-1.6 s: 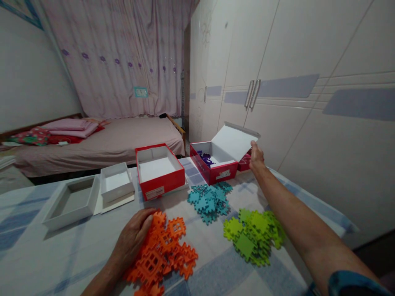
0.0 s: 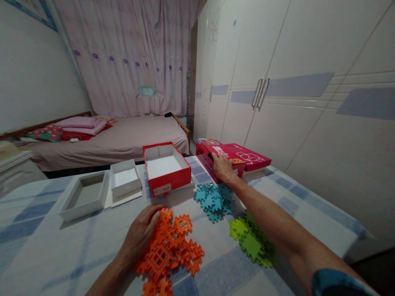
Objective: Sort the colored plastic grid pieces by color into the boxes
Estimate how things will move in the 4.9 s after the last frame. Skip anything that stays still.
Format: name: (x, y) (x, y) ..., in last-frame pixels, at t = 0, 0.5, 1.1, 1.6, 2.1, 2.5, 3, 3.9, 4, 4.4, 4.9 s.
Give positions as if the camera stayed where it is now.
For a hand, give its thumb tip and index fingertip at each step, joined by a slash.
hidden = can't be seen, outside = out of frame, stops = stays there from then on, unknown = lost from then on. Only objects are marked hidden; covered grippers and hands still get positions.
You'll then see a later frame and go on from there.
red shoebox with white interior: (167, 169) (167, 169) (167, 169) (163, 166) (309, 166) (315, 201) (298, 196) (302, 200) stops
bunch of green grid pieces: (278, 229) (278, 229) (278, 229) (278, 229) (278, 229) (278, 229) (278, 229) (278, 229) (264, 222) (259, 221) (284, 205)
right hand: (215, 160)/(212, 155) (208, 152)/(212, 150) (201, 150)/(201, 147) (170, 175)/(177, 166) (348, 212)/(344, 207) (352, 228)/(355, 232) (332, 217)/(335, 222) (260, 229)/(264, 208) (258, 227)/(259, 209) (253, 224)/(255, 207) (275, 206)/(280, 191)

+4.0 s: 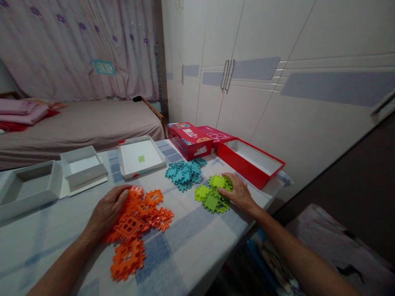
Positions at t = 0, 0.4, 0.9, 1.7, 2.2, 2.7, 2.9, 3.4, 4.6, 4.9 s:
bunch of green grid pieces: (222, 183) (219, 183) (236, 167) (259, 167) (259, 167) (259, 167) (259, 167) hidden hidden hidden
bunch of green grid pieces: hidden hidden (211, 201) (211, 201) (212, 194) (226, 180) (237, 164) (247, 157) hidden hidden
bunch of green grid pieces: hidden hidden hidden hidden hidden (205, 189) (205, 189) (205, 189) (208, 181) (228, 154)
right hand: (219, 188)/(221, 176) (215, 187)/(218, 174) (232, 170)/(236, 158) (203, 217)/(203, 181) (209, 201)/(206, 186) (222, 182)/(219, 175) (231, 166)/(230, 159) (240, 146)/(245, 139) (211, 186)/(207, 179) (226, 159)/(226, 152)

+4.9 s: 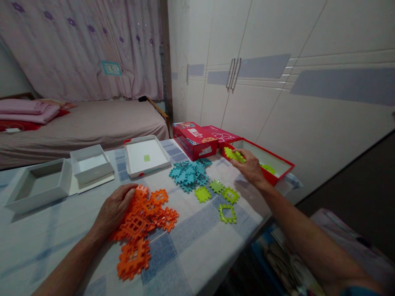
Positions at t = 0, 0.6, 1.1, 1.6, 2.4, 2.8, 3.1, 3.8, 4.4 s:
bunch of green grid pieces: (234, 155) (250, 157) hidden hidden hidden hidden hidden hidden hidden
bunch of green grid pieces: (225, 192) (217, 189) (225, 194) (230, 186) (250, 151) hidden hidden hidden hidden
green open square frame piece: (227, 214) (227, 214) (227, 214) (227, 214) (227, 214) (228, 213) (220, 194) (221, 178) hidden
green solid square piece: (202, 194) (202, 194) (202, 194) (202, 194) (202, 194) (202, 194) (202, 194) (218, 177) hidden
right hand: (232, 160)/(232, 152) (214, 193)/(213, 181) (199, 199)/(203, 185) (224, 188)/(226, 174) (244, 152)/(248, 141) (232, 224)/(220, 207) (219, 203)/(214, 189) (219, 182)/(218, 170) (181, 171)/(177, 163)

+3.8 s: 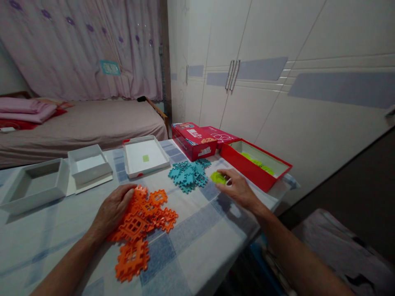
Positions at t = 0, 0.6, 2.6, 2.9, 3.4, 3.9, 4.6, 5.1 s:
white shoebox lid with red and teal pattern: (146, 156) (146, 156) (260, 153) (261, 154) (255, 159) stops
small white box: (90, 164) (90, 164) (90, 164) (90, 164) (90, 164) (90, 164) (85, 163) (130, 153)
right hand: (218, 182)/(217, 171) (181, 171)/(177, 163) (287, 160)/(287, 162) (286, 162)/(286, 167) (281, 167)/(279, 176) (237, 172)/(238, 162) (95, 181)/(83, 171) (143, 166)/(157, 166)

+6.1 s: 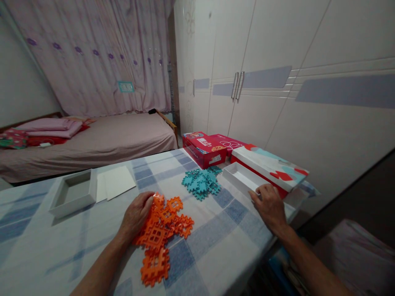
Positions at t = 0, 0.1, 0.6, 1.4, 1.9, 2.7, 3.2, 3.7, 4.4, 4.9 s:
bunch of teal grid pieces: (201, 182) (201, 182) (201, 182) (198, 183) (199, 181) (202, 178) (241, 160) (243, 174) (245, 176) (244, 178)
right hand: (251, 192)/(256, 195) (250, 190)/(255, 193) (226, 181)/(227, 176) (199, 188)/(204, 172) (197, 188)/(202, 170) (202, 181)/(201, 175) (239, 161)/(240, 157) (243, 167)/(242, 164) (249, 171)/(247, 168) (242, 172)/(241, 170)

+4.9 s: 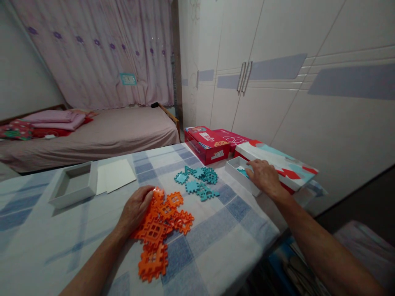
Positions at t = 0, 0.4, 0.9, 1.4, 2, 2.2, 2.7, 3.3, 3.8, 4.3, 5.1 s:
bunch of teal grid pieces: (207, 175) (207, 175) (200, 172) (227, 158) (245, 170) (244, 171) (239, 167) (244, 172) hidden hidden hidden
bunch of teal grid pieces: (207, 193) (207, 193) (207, 193) (207, 193) (207, 193) (207, 193) (207, 193) (202, 191) (207, 179) (190, 183) (246, 169)
teal solid square piece: (192, 187) (192, 187) (192, 187) (192, 187) (192, 187) (192, 187) (192, 187) (192, 187) (192, 187) (189, 185) (245, 169)
right hand: (245, 169)/(244, 166) (197, 175)/(203, 164) (197, 177)/(199, 165) (229, 156)/(227, 150) (245, 161)/(245, 157) (245, 165)/(244, 163) (242, 168)/(237, 167) (198, 198)/(200, 184) (207, 184)/(206, 174) (188, 191)/(189, 180) (245, 169)/(249, 162)

